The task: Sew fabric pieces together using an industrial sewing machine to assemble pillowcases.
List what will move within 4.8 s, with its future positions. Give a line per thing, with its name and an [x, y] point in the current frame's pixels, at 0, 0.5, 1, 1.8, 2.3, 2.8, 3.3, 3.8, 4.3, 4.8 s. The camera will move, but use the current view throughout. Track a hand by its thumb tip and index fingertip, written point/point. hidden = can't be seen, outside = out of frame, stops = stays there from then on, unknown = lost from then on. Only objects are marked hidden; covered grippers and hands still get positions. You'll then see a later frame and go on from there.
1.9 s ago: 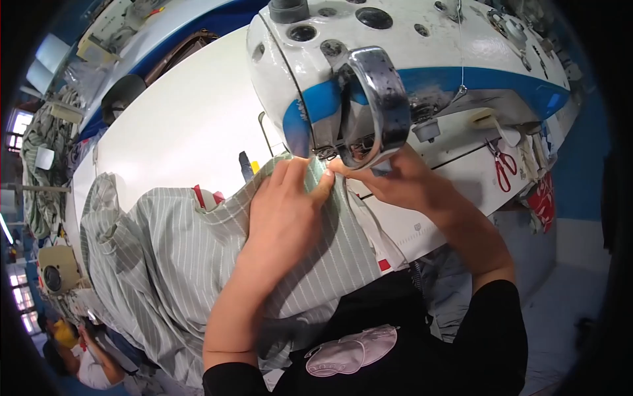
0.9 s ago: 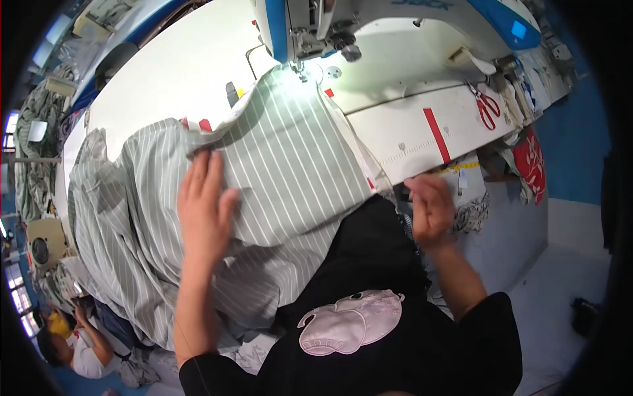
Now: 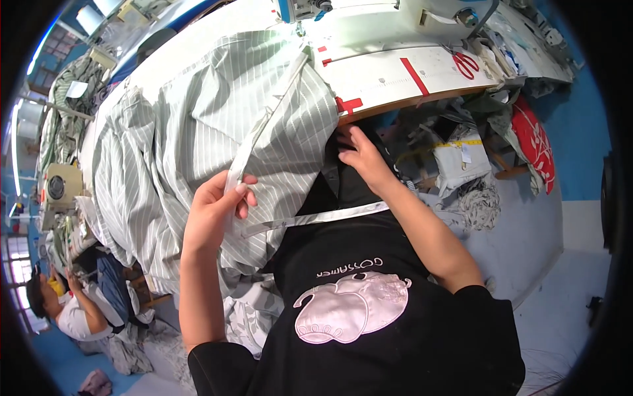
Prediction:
gray-green striped fabric: [208, 144] [225, 150] [231, 149] [206, 151] [235, 140] [235, 140] [235, 140] [235, 140] [233, 140] [226, 133]
white leaf-print fabric: [332, 77] [332, 77] [334, 100] [325, 144] [346, 151] [349, 149] [351, 153] [348, 155] [348, 141] [345, 147]
long narrow fabric trim strip: [237, 173] [199, 165] [322, 176] [190, 186] [331, 193] [330, 189] [342, 193] [339, 195] [352, 212] [352, 212]
left hand: [244, 188]/[255, 181] [183, 160]/[187, 158] [334, 214]/[325, 197] [179, 184]/[187, 181] [348, 249]/[352, 240] [361, 238]/[364, 230] [355, 240]/[359, 234] [360, 239]/[363, 235] [348, 213]/[349, 202] [306, 217]/[310, 207]
right hand: [339, 150]/[335, 132] [342, 218]/[331, 209] [341, 205]/[337, 203] [354, 210]/[349, 215] [355, 215]/[349, 217] [360, 225]/[351, 218] [359, 230]/[352, 223] [377, 209]/[367, 198] [369, 192]/[364, 187] [367, 192]/[366, 188]

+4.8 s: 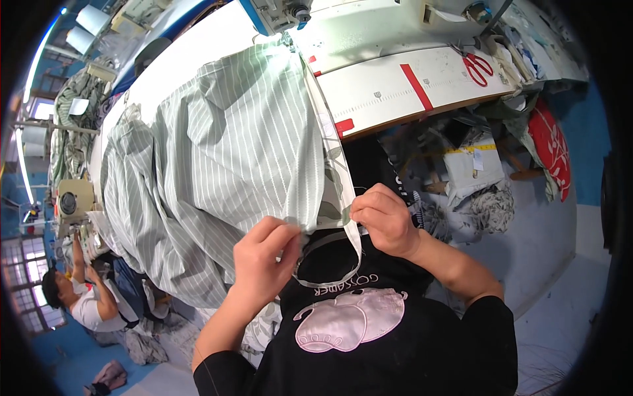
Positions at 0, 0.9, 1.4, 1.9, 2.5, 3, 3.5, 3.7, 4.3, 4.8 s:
gray-green striped fabric: [218, 158] [228, 165] [214, 162] [214, 142] [207, 145] [198, 137] [258, 127] [248, 118] [248, 113] [247, 109]
white leaf-print fabric: [334, 178] hidden hidden hidden hidden hidden hidden hidden hidden [280, 90]
long narrow fabric trim strip: [351, 228] [358, 248] [348, 238] [360, 221] [352, 216] [353, 215] [341, 186] [330, 176] [311, 139] [283, 132]
left hand: [296, 245]/[299, 236] [342, 243]/[342, 237] [297, 103]/[300, 85] [304, 107]/[304, 79] [275, 60]/[274, 45] [284, 49]/[278, 40] [261, 27]/[265, 36] [266, 13]/[255, 22] [272, 11]/[265, 7] [264, 7]/[263, 9]
right hand: [361, 217]/[359, 215] [365, 223]/[363, 219] [363, 218]/[356, 216] [379, 217]/[373, 216] [376, 209]/[366, 206] [372, 215]/[368, 212] [362, 185]/[360, 183] [353, 175]/[351, 173] [345, 138]/[340, 134] [338, 115]/[326, 110]

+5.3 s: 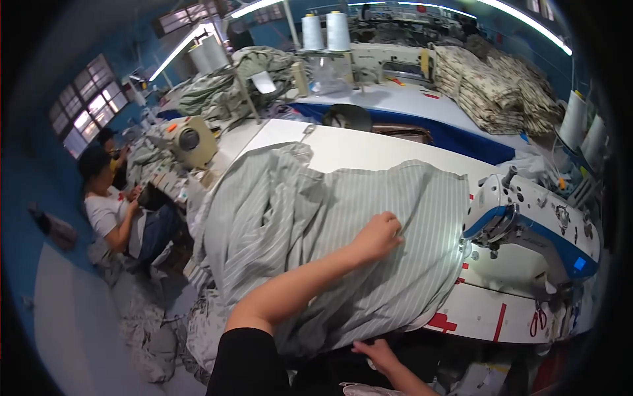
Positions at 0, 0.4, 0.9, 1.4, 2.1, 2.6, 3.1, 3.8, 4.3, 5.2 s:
gray-green striped fabric: [336, 238] [311, 250] [337, 244] [320, 273] [354, 271] [358, 279] [367, 287] [356, 279] [379, 303] [379, 303]
white leaf-print fabric: hidden hidden hidden [425, 322] [443, 323] [443, 323] [430, 347] [425, 353] stops
long narrow fabric trim strip: [389, 346] [360, 369] [360, 369] [410, 348] [374, 298] [361, 237] [392, 342] [312, 292] [393, 366] [386, 378]
left hand: [400, 240]/[398, 230] [328, 227]/[316, 209] [315, 188]/[312, 179] [352, 247]/[347, 224] [370, 310]/[377, 298] [346, 239]/[343, 233] [376, 380]/[384, 353] [305, 302]/[304, 302] [386, 391]/[386, 385] outside
right hand: [354, 346]/[353, 340] [437, 301]/[420, 286] [422, 374]/[420, 371] [393, 372]/[398, 356] [351, 369]/[353, 359] [374, 364]/[377, 351] [379, 376]/[377, 370] [393, 382]/[389, 381] [389, 381]/[385, 379] [385, 391]/[385, 388]

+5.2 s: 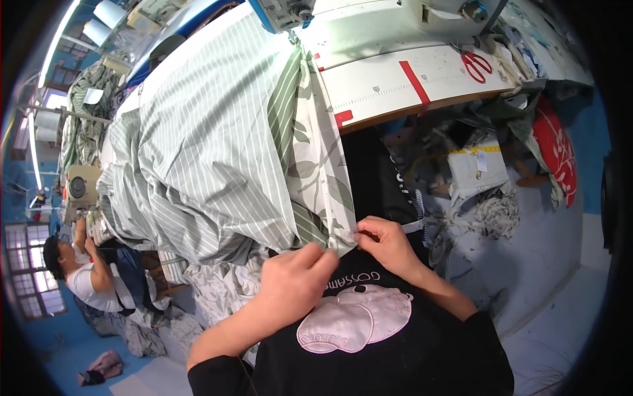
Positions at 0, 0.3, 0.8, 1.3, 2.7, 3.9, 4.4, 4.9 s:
gray-green striped fabric: [208, 148] [208, 148] [208, 148] [199, 153] [217, 143] [205, 83] [247, 94] [256, 87]
white leaf-print fabric: [318, 163] [318, 156] [316, 156] [316, 155] hidden hidden hidden [313, 134]
long narrow fabric trim strip: [329, 223] [351, 201] [351, 199] [366, 215] [353, 243] [351, 242] [348, 214] [330, 199]
left hand: [321, 263]/[326, 256] [362, 260]/[367, 252] [359, 256]/[361, 251] [301, 204]/[291, 201] [279, 51]/[276, 41] [273, 10]/[275, 12] [280, 8]/[276, 8] [280, 4]/[274, 4]
right hand: [356, 237]/[355, 234] [361, 248]/[360, 240] [371, 211]/[362, 202] [364, 211]/[359, 208] [362, 213]/[355, 209] [356, 172]/[358, 174] [344, 129]/[338, 126] [340, 104]/[332, 100]

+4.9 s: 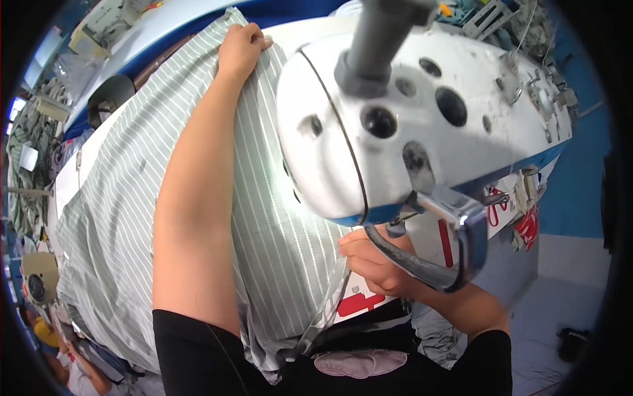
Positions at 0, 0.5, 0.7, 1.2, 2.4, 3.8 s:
gray-green striped fabric: [242, 213] [214, 268] [214, 296] [262, 328] [245, 374] [199, 310]
white leaf-print fabric: [334, 302] [318, 281] [318, 281] hidden hidden [334, 314]
long narrow fabric trim strip: [326, 312] [308, 299] [308, 299] hidden [263, 292] [218, 297]
left hand: [263, 44]/[254, 43] [206, 122]/[197, 97] [188, 291]/[171, 263] [132, 236]/[114, 219] [302, 381]/[317, 366] [246, 354]/[243, 345]
right hand: [364, 265]/[357, 264] [353, 324]/[340, 324] [320, 347]/[311, 339] [352, 376]/[343, 362] outside [358, 346]/[357, 346]

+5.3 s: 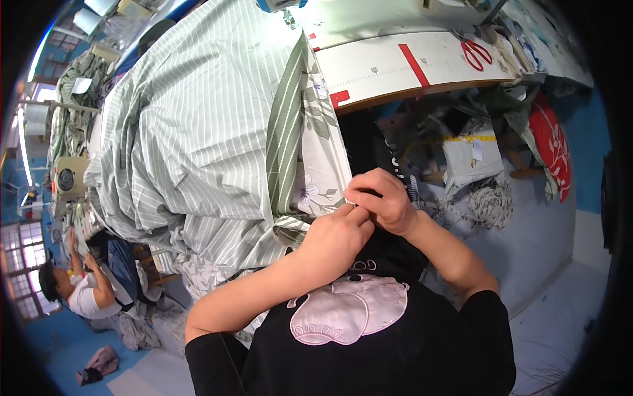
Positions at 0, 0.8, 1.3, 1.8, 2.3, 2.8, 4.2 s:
gray-green striped fabric: [203, 139] [211, 129] [224, 124] [194, 119] [204, 86] [236, 78] [225, 84]
white leaf-print fabric: [318, 153] [341, 156] hidden hidden hidden hidden [282, 119]
long narrow fabric trim strip: [344, 178] [347, 242] [343, 249] [343, 238] [329, 222] [318, 181] [280, 133]
left hand: [356, 242]/[358, 233] [319, 215]/[324, 208] [340, 204]/[344, 197] [277, 22]/[271, 14] [266, 13]/[267, 20] outside [247, 3]/outside
right hand: [362, 195]/[353, 191] [360, 202]/[356, 200] [364, 205]/[361, 199] [364, 206]/[358, 204] [363, 208]/[362, 206] [350, 159]/[348, 158] [311, 98]/[299, 88]

